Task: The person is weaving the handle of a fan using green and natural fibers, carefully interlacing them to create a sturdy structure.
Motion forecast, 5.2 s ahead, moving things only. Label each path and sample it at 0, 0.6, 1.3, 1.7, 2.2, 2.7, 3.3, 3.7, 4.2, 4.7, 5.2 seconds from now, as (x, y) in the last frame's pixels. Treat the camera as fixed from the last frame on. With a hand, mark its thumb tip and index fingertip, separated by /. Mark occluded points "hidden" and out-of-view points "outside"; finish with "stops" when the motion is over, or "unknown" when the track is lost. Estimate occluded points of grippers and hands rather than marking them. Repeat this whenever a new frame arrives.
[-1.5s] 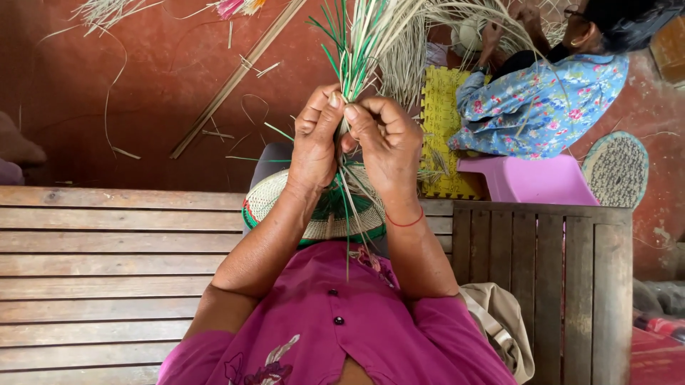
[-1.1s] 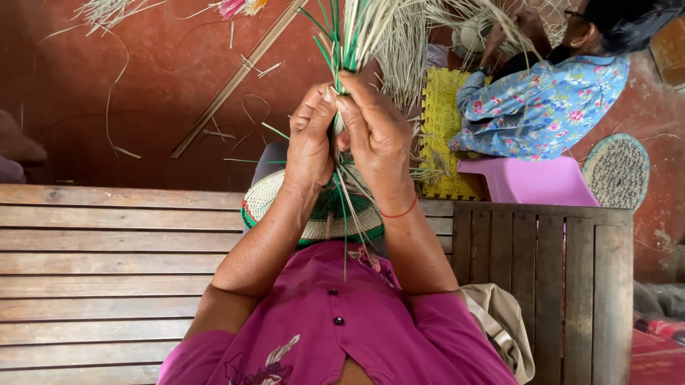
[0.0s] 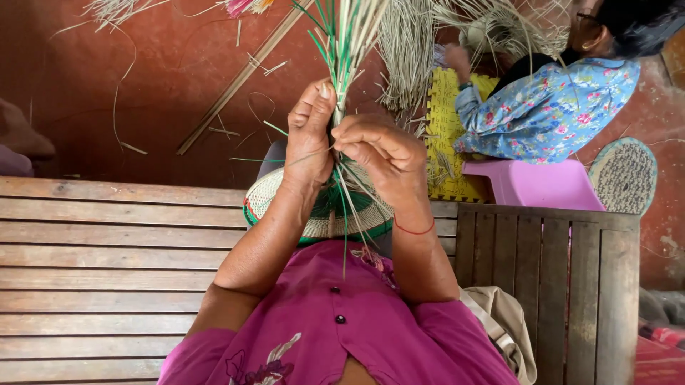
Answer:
woven green and cream fan with fiber bundle handle: (340, 176) (342, 176) (348, 178) (351, 178) stops
left hand: (325, 86)/(337, 84) (331, 91)/(343, 87) (342, 100)/(355, 96) (342, 103)/(353, 97) (346, 105)/(357, 96) (341, 103)/(352, 96) (347, 104)/(357, 97) (355, 106)/(365, 97) (352, 98)/(366, 95) (353, 100)/(364, 90) (348, 104)/(354, 97)
right hand: (343, 146)/(339, 140) (350, 152)/(337, 146) (358, 131)/(357, 137) (356, 126)/(355, 137) (356, 115)/(352, 130) (357, 120)/(353, 127) (357, 120)/(360, 123) (363, 120)/(363, 124) stops

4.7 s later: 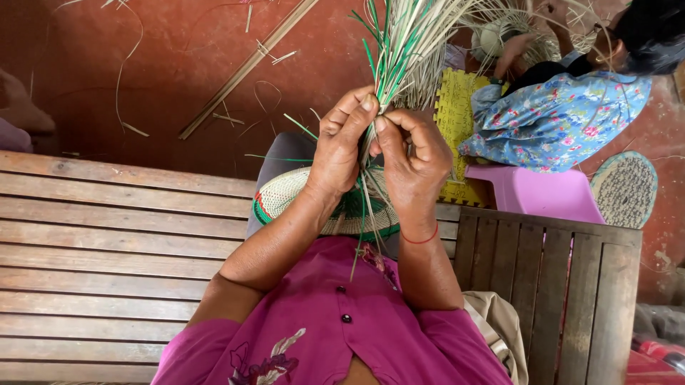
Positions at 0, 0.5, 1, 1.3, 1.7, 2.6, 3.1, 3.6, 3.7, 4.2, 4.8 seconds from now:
left hand: (369, 100)/(381, 89) (365, 103)/(370, 96) (371, 109)/(371, 100) (368, 108)/(373, 102) (366, 104)/(372, 98) (368, 108)/(373, 103) stops
right hand: (384, 119)/(383, 116) (382, 117)/(381, 121) (386, 120)/(384, 124) (386, 115)/(384, 118) (386, 109)/(394, 92) (396, 106)/(395, 103) (381, 119)/(384, 118) (382, 113)/(412, 65) (381, 114)/(398, 79) (379, 105)/(372, 79) (443, 70)/(438, 75)

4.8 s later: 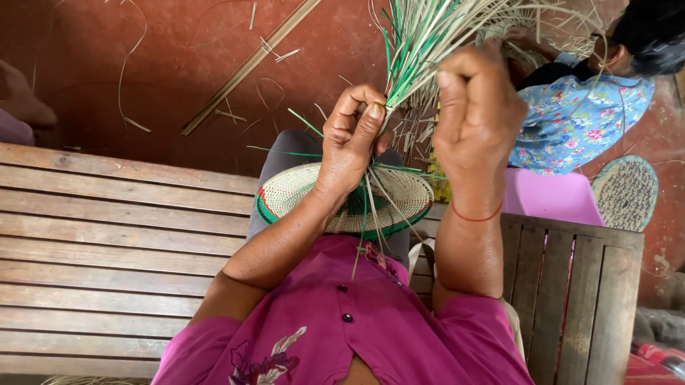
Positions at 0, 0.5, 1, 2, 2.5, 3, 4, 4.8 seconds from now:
woven green and cream fan with fiber bundle handle: (368, 176) (362, 177) (373, 174) (339, 143) (247, 40) outside outside outside
left hand: (378, 108)/(382, 104) (376, 99)/(386, 123) (379, 111)/(382, 130) (313, 71)/(307, 92) unknown
right hand: (453, 67)/(447, 73) (504, 75)/(502, 77) (399, 104)/(404, 97) (394, 76)/(388, 73) (408, 167)/(403, 180) (406, 210)/(401, 223) (456, 78)/(451, 88) outside

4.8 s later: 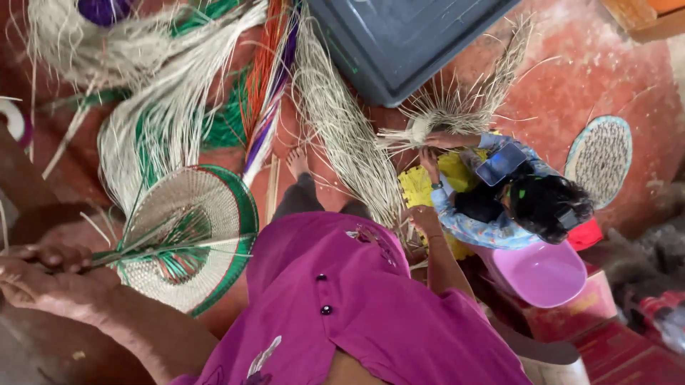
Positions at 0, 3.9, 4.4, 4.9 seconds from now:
long natural fiber strip: hidden (333, 337) outside outside
right hand: (413, 219)/(411, 220) outside unknown

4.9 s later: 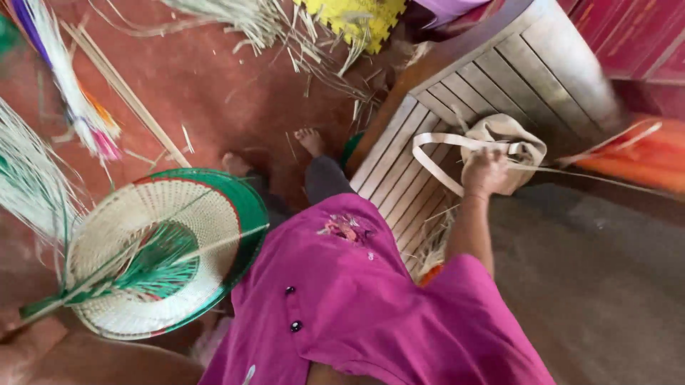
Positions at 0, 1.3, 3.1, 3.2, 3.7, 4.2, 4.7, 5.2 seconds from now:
woven green and cream fan with fiber bundle handle: hidden (374, 322) (337, 315) (339, 313) (349, 308) (332, 312) (331, 307) (347, 313)
long natural fiber strip: (551, 170) (425, 302) outside (322, 371) (342, 304) (361, 222) (386, 240) (419, 265)
right hand: (490, 143)/(501, 141) (364, 310)/(360, 316) outside outside (354, 304)/(350, 303) (475, 124)/(473, 118) (552, 136)/(550, 118) (432, 265)/(431, 267)

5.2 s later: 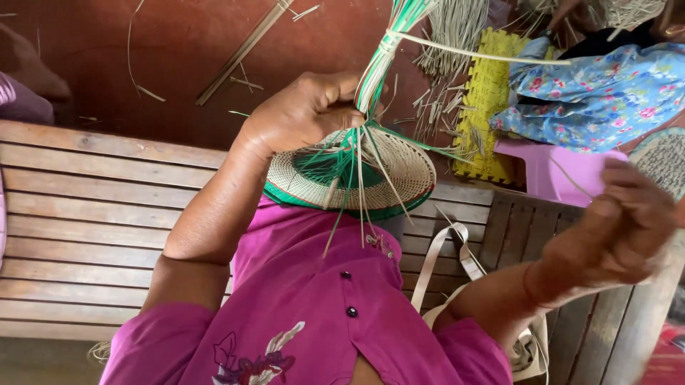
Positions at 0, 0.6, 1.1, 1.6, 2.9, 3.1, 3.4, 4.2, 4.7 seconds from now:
woven green and cream fan with fiber bundle handle: (353, 150) (347, 151) (346, 154) (349, 151) (351, 154) (340, 144) (348, 147) (369, 155) (368, 153)
long natural fiber strip: (573, 180) (357, 151) (362, 160) hidden (366, 151) (335, 170) (363, 185) (385, 152) (410, 183)
left hand: (365, 120)/(380, 109) (365, 129)/(373, 120) (364, 125)/(371, 116) (365, 124)/(378, 110) (355, 119)/(339, 124) (355, 115)/(339, 124) (357, 117)/(353, 120) (385, 125)/(379, 128) (383, 123)/(384, 123)
right hand: (605, 189)/(604, 188) (368, 144)/(360, 131) (374, 147)/(357, 140) (375, 128)/(363, 118) (370, 140)/(369, 137) (348, 157)/(345, 134) (370, 162)/(367, 157) (392, 149)/(394, 130) (384, 139)/(386, 132)

